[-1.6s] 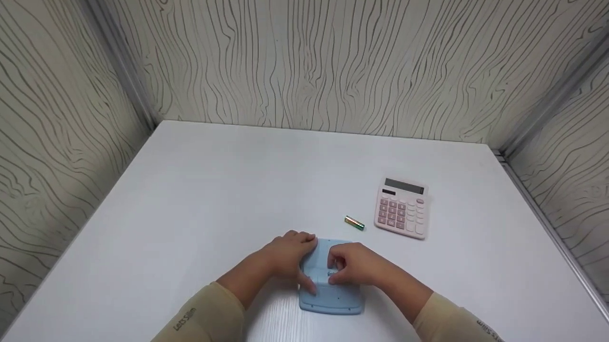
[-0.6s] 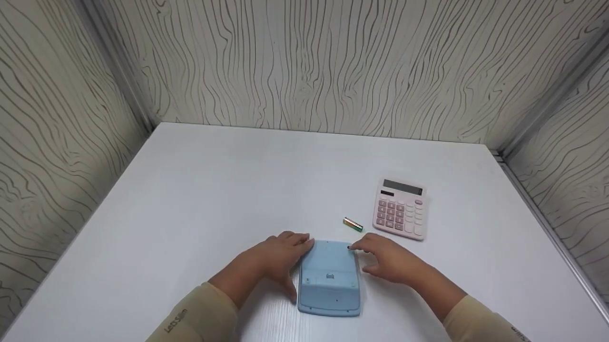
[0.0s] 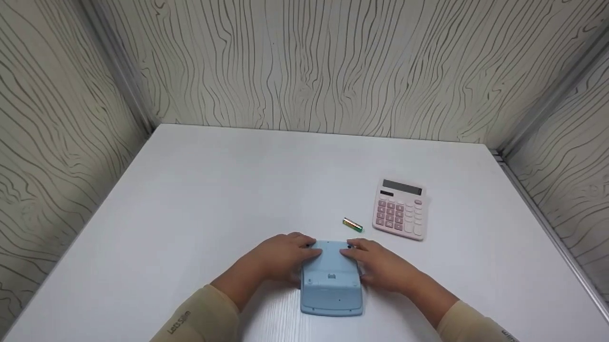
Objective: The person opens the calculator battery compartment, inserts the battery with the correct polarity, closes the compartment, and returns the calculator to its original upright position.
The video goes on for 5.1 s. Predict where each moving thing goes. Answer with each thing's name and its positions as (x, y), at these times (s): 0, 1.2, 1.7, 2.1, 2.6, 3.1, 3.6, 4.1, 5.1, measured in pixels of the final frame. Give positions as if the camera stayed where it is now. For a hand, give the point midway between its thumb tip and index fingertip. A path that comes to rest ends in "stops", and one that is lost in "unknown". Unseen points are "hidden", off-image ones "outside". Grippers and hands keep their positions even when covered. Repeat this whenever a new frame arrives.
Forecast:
blue calculator: (331, 277) (337, 263) (341, 252) (340, 239) (341, 230) (341, 223) (338, 217) (326, 210) (307, 212)
right hand: (355, 272) (361, 258) (366, 243) (367, 237) (370, 228) (370, 215) (368, 214) (360, 221) (339, 231)

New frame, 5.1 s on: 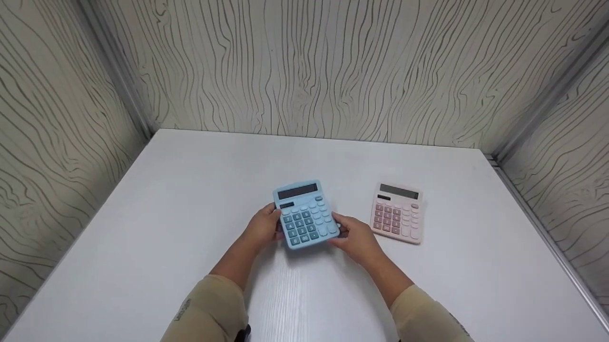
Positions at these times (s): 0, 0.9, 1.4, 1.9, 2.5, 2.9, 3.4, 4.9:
blue calculator: (305, 216) (296, 218) (294, 214) (292, 209) stops
left hand: (288, 213) (278, 216) (279, 215) (279, 214) (276, 214) (279, 205) (312, 203) (385, 222)
right hand: (337, 234) (326, 237) (322, 233) (320, 227) (323, 226) (340, 216) (368, 212) (429, 226)

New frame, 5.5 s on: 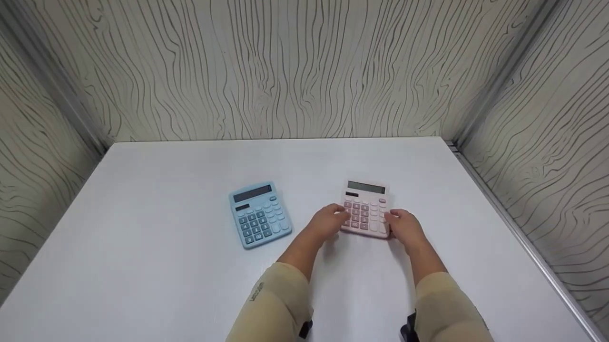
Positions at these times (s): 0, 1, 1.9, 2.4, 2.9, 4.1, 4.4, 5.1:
pink calculator: (365, 209) (364, 211) (347, 201) (332, 200) (325, 201) (321, 206) stops
left hand: (355, 219) (351, 224) (332, 210) (317, 204) (307, 200) (310, 199) stops
right hand: (395, 219) (396, 222) (378, 210) (365, 205) (358, 205) (336, 208) (330, 215) (329, 211)

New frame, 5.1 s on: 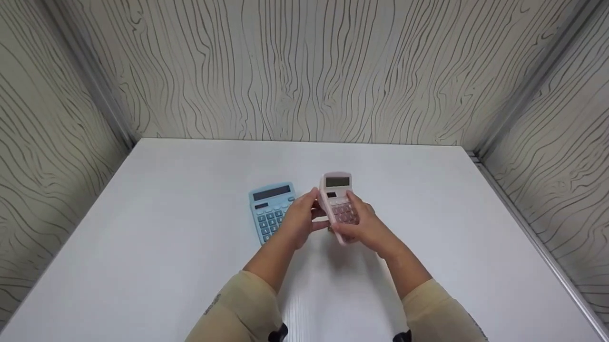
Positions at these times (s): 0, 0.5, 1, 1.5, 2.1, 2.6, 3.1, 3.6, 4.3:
pink calculator: (340, 206) (338, 204) (332, 209) (329, 208) (324, 211) (328, 212) (329, 215) (329, 227) (325, 247)
pink battery cover: hidden hidden hidden hidden hidden (320, 195) (326, 194) (326, 207) (324, 228)
left hand: (330, 198) (336, 199) (335, 198) (327, 196) (322, 200) (316, 203) (314, 202) (315, 214) (313, 235)
right hand: (347, 214) (346, 212) (341, 219) (339, 216) (332, 210) (344, 206) (352, 207) (351, 218) (350, 240)

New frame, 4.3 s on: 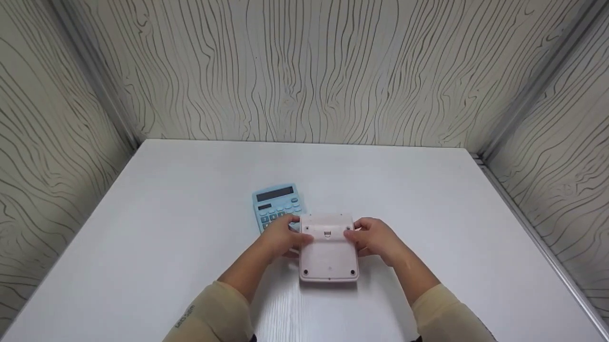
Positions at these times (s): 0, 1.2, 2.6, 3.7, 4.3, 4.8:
pink calculator: (328, 248) (330, 266) (329, 271) stops
pink battery cover: (327, 229) (330, 247) (328, 251) stops
left hand: (316, 237) (314, 256) (314, 262) stops
right hand: (353, 241) (355, 261) (355, 263) (333, 259) stops

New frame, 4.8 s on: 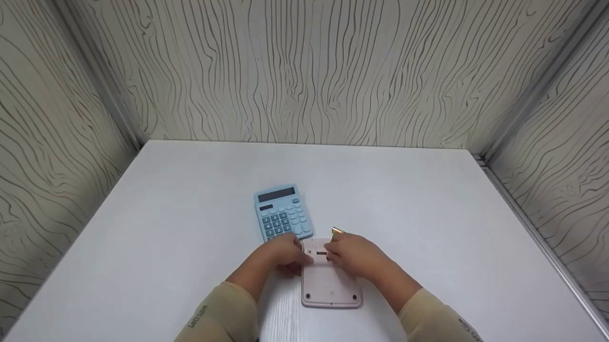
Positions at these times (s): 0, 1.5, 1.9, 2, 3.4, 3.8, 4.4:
pink battery cover: (325, 249) (354, 237) (362, 238) (363, 239) (361, 245) hidden hidden
right hand: (335, 262) (362, 248) (374, 249) (376, 250) (371, 256) (357, 245) (342, 239)

